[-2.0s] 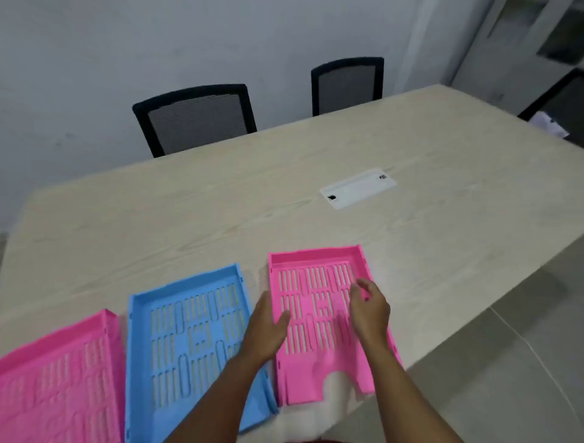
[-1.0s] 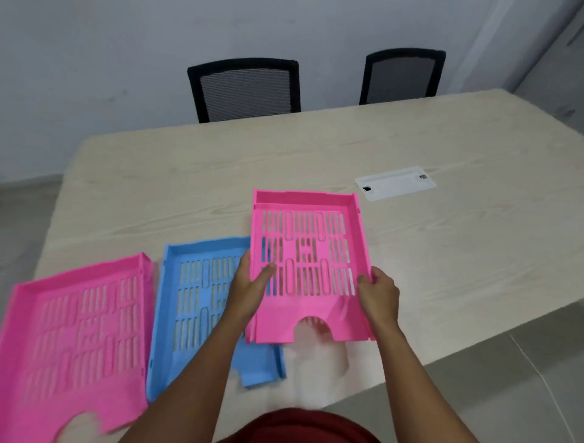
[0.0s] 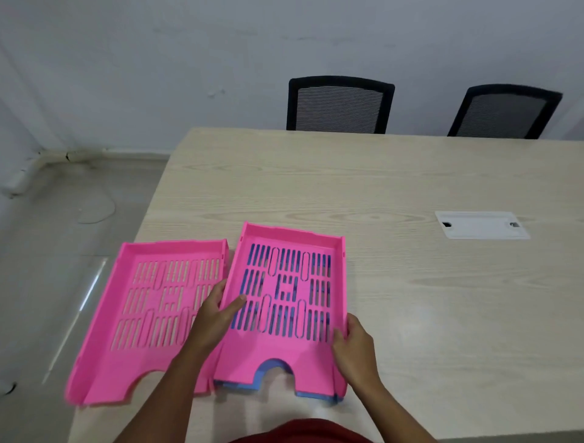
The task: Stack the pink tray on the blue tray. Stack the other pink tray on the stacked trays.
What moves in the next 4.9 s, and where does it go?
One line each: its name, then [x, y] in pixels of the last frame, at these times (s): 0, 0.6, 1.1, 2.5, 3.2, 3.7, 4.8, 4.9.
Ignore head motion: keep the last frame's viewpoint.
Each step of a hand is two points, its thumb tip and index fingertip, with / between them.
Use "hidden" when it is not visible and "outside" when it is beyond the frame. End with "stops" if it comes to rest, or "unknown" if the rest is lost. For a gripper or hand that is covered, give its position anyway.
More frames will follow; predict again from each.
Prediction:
pink plastic tray: [286, 301] [306, 297] [307, 299] [312, 283] stops
pink plastic tray: [162, 311] [162, 311] [162, 311] [174, 310] [200, 260] [308, 270] stops
left hand: [246, 295]/[233, 277] [271, 299]/[247, 282] [259, 302]/[247, 290] [103, 323]/[83, 309] [118, 285]/[106, 266] [255, 277]/[240, 256] [266, 281]/[254, 260] [271, 278]/[265, 266]
right hand: [340, 330]/[335, 327] [372, 320]/[360, 313] [368, 308]/[352, 302] [202, 323]/[220, 303] [247, 265]/[248, 245] [366, 279]/[354, 263] [377, 284]/[369, 264] [376, 286]/[369, 266]

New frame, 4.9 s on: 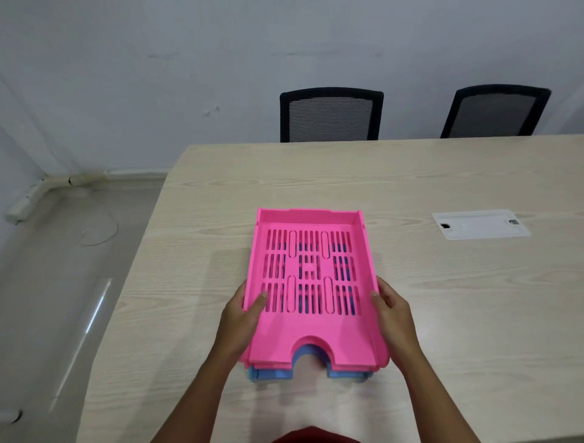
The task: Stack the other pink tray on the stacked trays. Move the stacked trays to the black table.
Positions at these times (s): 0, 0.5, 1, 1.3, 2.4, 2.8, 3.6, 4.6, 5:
blue plastic tray: [310, 302] [310, 302] [309, 302] [293, 315] outside outside outside outside outside
pink plastic tray: [310, 281] [310, 282] [310, 286] [290, 298] outside outside outside outside outside
left hand: [267, 291]/[261, 278] [255, 282]/[258, 280] [261, 291]/[265, 289] [244, 320]/[244, 312] outside outside outside outside outside
right hand: [374, 293]/[366, 273] [375, 293]/[369, 276] [363, 285]/[346, 295] [343, 290]/[329, 298] outside/[9, 424] outside outside outside outside

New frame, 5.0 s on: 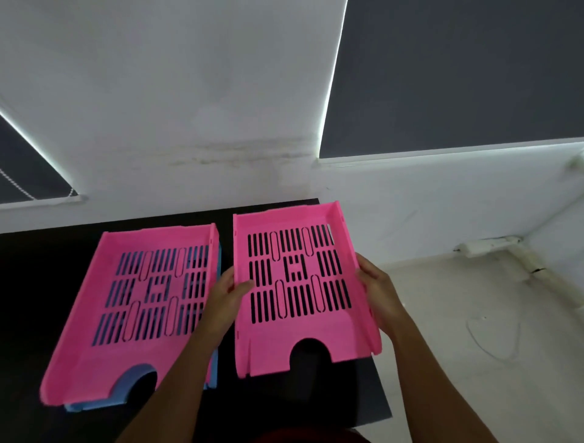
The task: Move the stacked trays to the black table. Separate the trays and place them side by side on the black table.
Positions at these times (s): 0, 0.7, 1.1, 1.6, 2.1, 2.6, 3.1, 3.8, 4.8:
pink plastic tray: [151, 304] [151, 304] [151, 304] [151, 304] [173, 300] [174, 301] [129, 292] [72, 332] [77, 325]
pink plastic tray: [297, 283] [294, 296] stops
left hand: [253, 282]/[250, 266] [256, 291]/[256, 280] [251, 283]/[238, 268] [176, 276]/[168, 257] [65, 306]/[62, 290] [46, 296]/[78, 301] outside/[1, 298] outside outside
right hand: [352, 267]/[342, 253] [348, 282]/[335, 267] [344, 273]/[333, 263] [259, 272]/[266, 252] [203, 288]/[209, 276] [181, 277]/[171, 284] [119, 269]/[100, 281] [34, 314]/[23, 298] [101, 301]/[114, 283]

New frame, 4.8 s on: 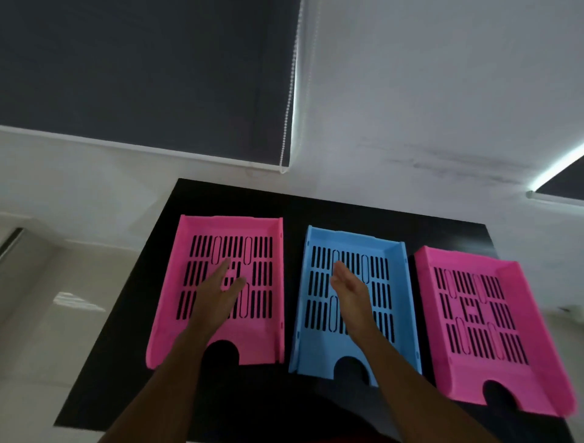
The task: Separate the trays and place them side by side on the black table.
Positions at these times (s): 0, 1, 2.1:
blue plastic tray: [351, 300] [353, 302] [357, 279]
pink plastic tray: [479, 323] [479, 323] [456, 293]
left hand: [243, 276]/[228, 257] [306, 311]/[293, 281] [314, 287]/[302, 261]
right hand: [332, 280]/[334, 264] [410, 322]/[436, 307] [414, 297]/[415, 282]

